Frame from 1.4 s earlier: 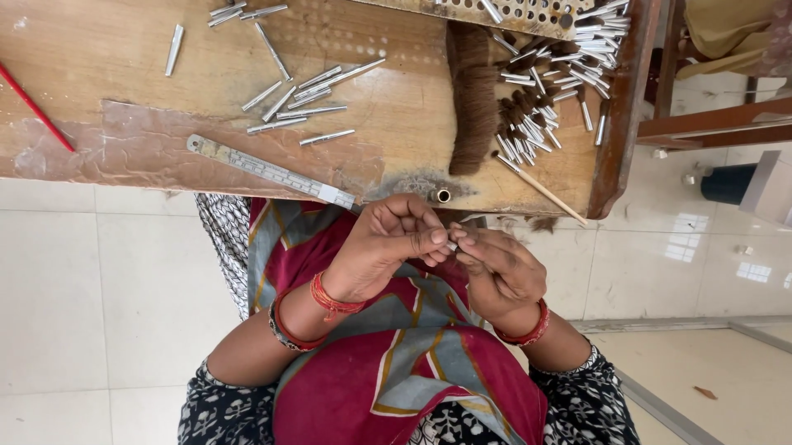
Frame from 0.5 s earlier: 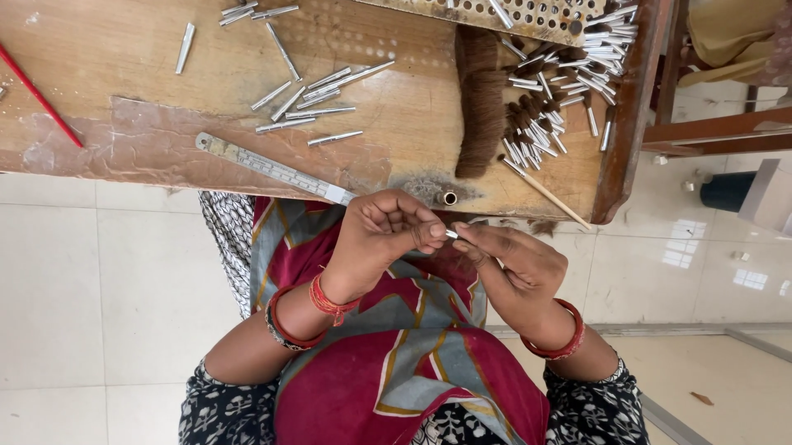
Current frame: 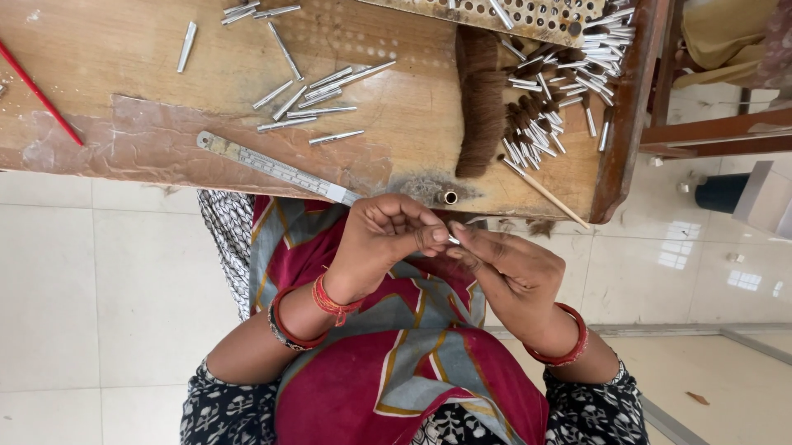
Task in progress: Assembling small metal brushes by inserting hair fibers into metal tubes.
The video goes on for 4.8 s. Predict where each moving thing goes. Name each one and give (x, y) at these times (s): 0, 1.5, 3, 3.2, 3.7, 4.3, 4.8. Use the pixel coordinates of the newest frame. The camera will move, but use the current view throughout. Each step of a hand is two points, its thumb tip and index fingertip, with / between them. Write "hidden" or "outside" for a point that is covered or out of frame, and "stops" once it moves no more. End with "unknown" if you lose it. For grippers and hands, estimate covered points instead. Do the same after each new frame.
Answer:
silver metal tube: (453, 240) (453, 232) (442, 196) (444, 200) (436, 189) (457, 224) (458, 225)
wooden stick with metal tip: (544, 193) (544, 193) (506, 237) (506, 238) (530, 215) (549, 190) (549, 190)
left hand: (436, 233)/(433, 223) (435, 235)/(430, 224) (435, 202)/(434, 189) (439, 207)/(437, 195) (431, 206)/(434, 190) (453, 236)/(456, 220) (454, 237)/(455, 218)
right hand: (460, 252)/(460, 227) (444, 262)/(466, 225) (489, 237)/(491, 224) (489, 238)/(490, 226) (518, 216)/(517, 206) (465, 232)/(468, 215) (468, 224)/(471, 219)

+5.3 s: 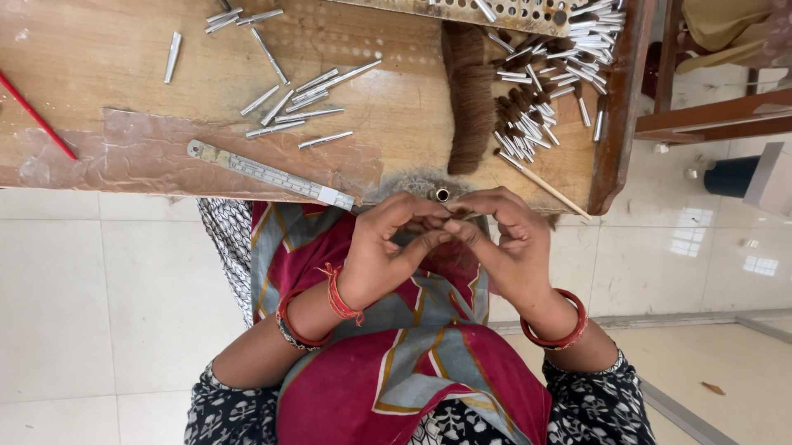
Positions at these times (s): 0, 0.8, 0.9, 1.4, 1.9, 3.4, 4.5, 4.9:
silver metal tube: (448, 220) (378, 215) (366, 215) (354, 209) (372, 211) hidden hidden hidden
small tuft of brown hair: hidden hidden hidden hidden hidden (471, 181) (455, 203) (446, 223)
left hand: (444, 235)/(441, 214) (317, 218)/(309, 199) (306, 217)/(301, 191) (302, 220)/(305, 191) (329, 215)/(320, 193) (460, 165)/(461, 154) (408, 191)/(398, 178) (437, 235)/(439, 217)
right hand: (456, 221)/(460, 212) (388, 225)/(379, 210) (377, 222)/(368, 208) (366, 219)/(355, 206) (387, 219)/(381, 205) (471, 191)/(471, 180) (463, 211)/(461, 199) (459, 235)/(457, 221)

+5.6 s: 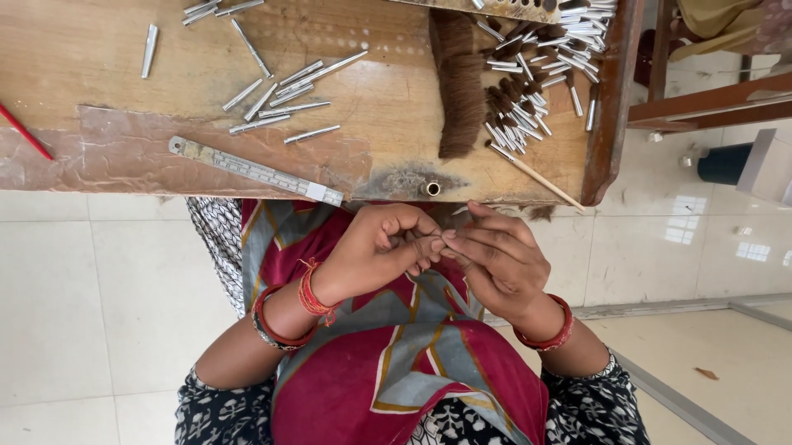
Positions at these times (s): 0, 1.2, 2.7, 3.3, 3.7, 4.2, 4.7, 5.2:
small brass cup: (433, 188) (449, 204) (441, 197) (439, 196) stops
small tuft of brown hair: (442, 239) (446, 203) (441, 196) (439, 196) (438, 194) (440, 196) (447, 236) (456, 232)
left hand: (438, 241)/(440, 245) (432, 213)/(442, 192) (436, 221)/(424, 191) (433, 209)/(427, 190) (424, 208)/(426, 187) (432, 215)/(427, 188) (436, 234)/(446, 241) (431, 235)/(434, 238)
right hand: (456, 245)/(448, 235) (452, 219)/(458, 182) (444, 209)/(444, 186) (447, 208)/(447, 187) (438, 211)/(440, 177) (448, 196)/(447, 185) (462, 238)/(458, 230) (485, 231)/(480, 220)

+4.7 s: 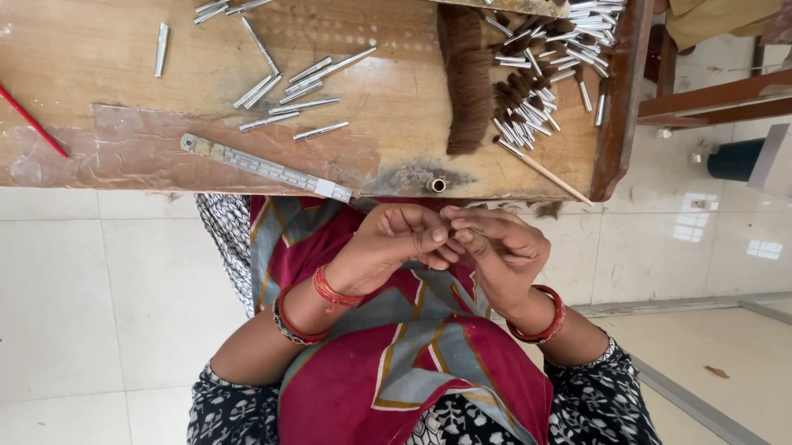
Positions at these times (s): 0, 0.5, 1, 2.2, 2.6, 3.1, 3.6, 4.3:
silver metal tube: (161, 49) (161, 49) (161, 49) (287, 98) (442, 237) (446, 241) (436, 225) (440, 229)
small tuft of brown hair: (450, 231) (459, 227) (448, 241) (440, 230) (456, 240) (457, 246) (448, 233) hidden
left hand: (439, 229)/(450, 236) (434, 230)/(438, 233) (436, 242)/(439, 244) (282, 112)/(270, 98) (420, 227)/(424, 219) (427, 229)/(427, 224) (419, 217)/(416, 211) (420, 223)/(416, 215)
right hand: (465, 233)/(462, 225) (488, 225)/(483, 215) (450, 252)/(446, 229) (468, 233)/(455, 218) (470, 242)/(471, 235) (462, 246)/(467, 236) (454, 239)/(451, 221) (445, 250)/(459, 193)

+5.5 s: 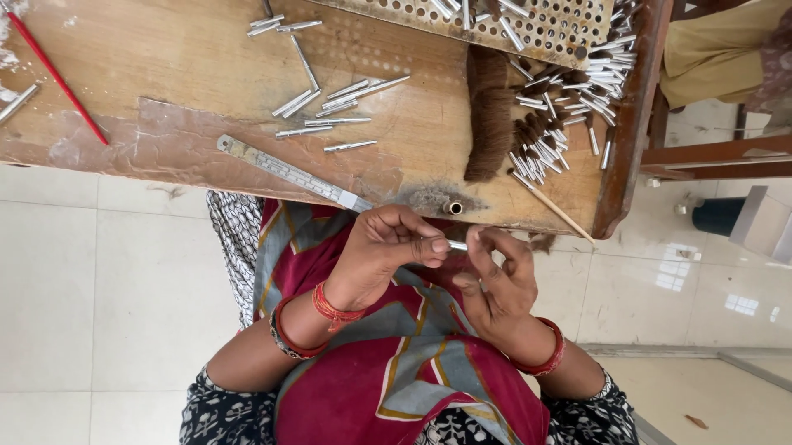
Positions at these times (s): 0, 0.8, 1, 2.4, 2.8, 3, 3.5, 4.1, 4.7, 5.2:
silver metal tube: (454, 245) (449, 254) (451, 239) (458, 215) (470, 236) (465, 240) (467, 243) (438, 236) (379, 219) (371, 215)
left hand: (434, 244)/(430, 236) (445, 262)/(450, 246) (441, 239)/(448, 229) (449, 224)/(453, 209) (462, 250)/(465, 237) (461, 252)/(462, 242) (461, 256)/(463, 242) (390, 250)/(402, 238) (323, 223)/(334, 196) (323, 225)/(335, 197)
right hand: (459, 272)/(474, 238) (454, 268)/(469, 259) (475, 256)/(493, 237) (539, 216)/(538, 204) (476, 246)/(478, 234) (477, 244)/(479, 234) (479, 243)/(477, 235) (439, 247)/(444, 234) (392, 230)/(380, 214) (382, 229)/(371, 213)

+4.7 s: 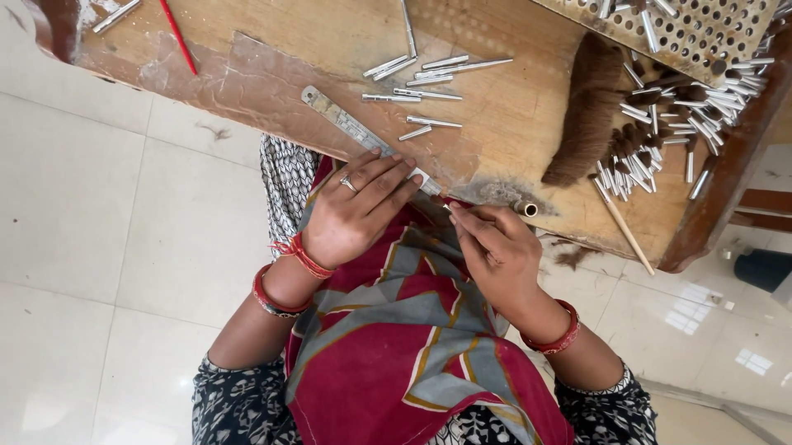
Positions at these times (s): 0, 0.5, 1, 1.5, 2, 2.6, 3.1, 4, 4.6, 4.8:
silver metal tube: (449, 209) (442, 203) (604, 196) hidden hidden hidden hidden hidden hidden hidden
small tuft of brown hair: hidden hidden hidden hidden hidden (561, 205) (548, 216) (545, 238) (538, 232) (548, 255)
left hand: (396, 203)/(415, 178) (394, 205)/(416, 179) (489, 193)/(500, 170) (564, 177)/(574, 170) (570, 180)/(586, 155) (551, 183)/(566, 166) (589, 190)/(587, 169) (539, 251)/(538, 230) (515, 225)/(519, 217) (525, 244)/(524, 238)
right hand: (458, 223)/(453, 204) (448, 219)/(444, 202) (600, 212)/(615, 200) (575, 229)/(567, 210) (569, 220)/(574, 197) (560, 219)/(567, 210) (551, 234)/(556, 215) (550, 250)/(555, 239) (542, 281)/(557, 279) (525, 276)/(550, 251)

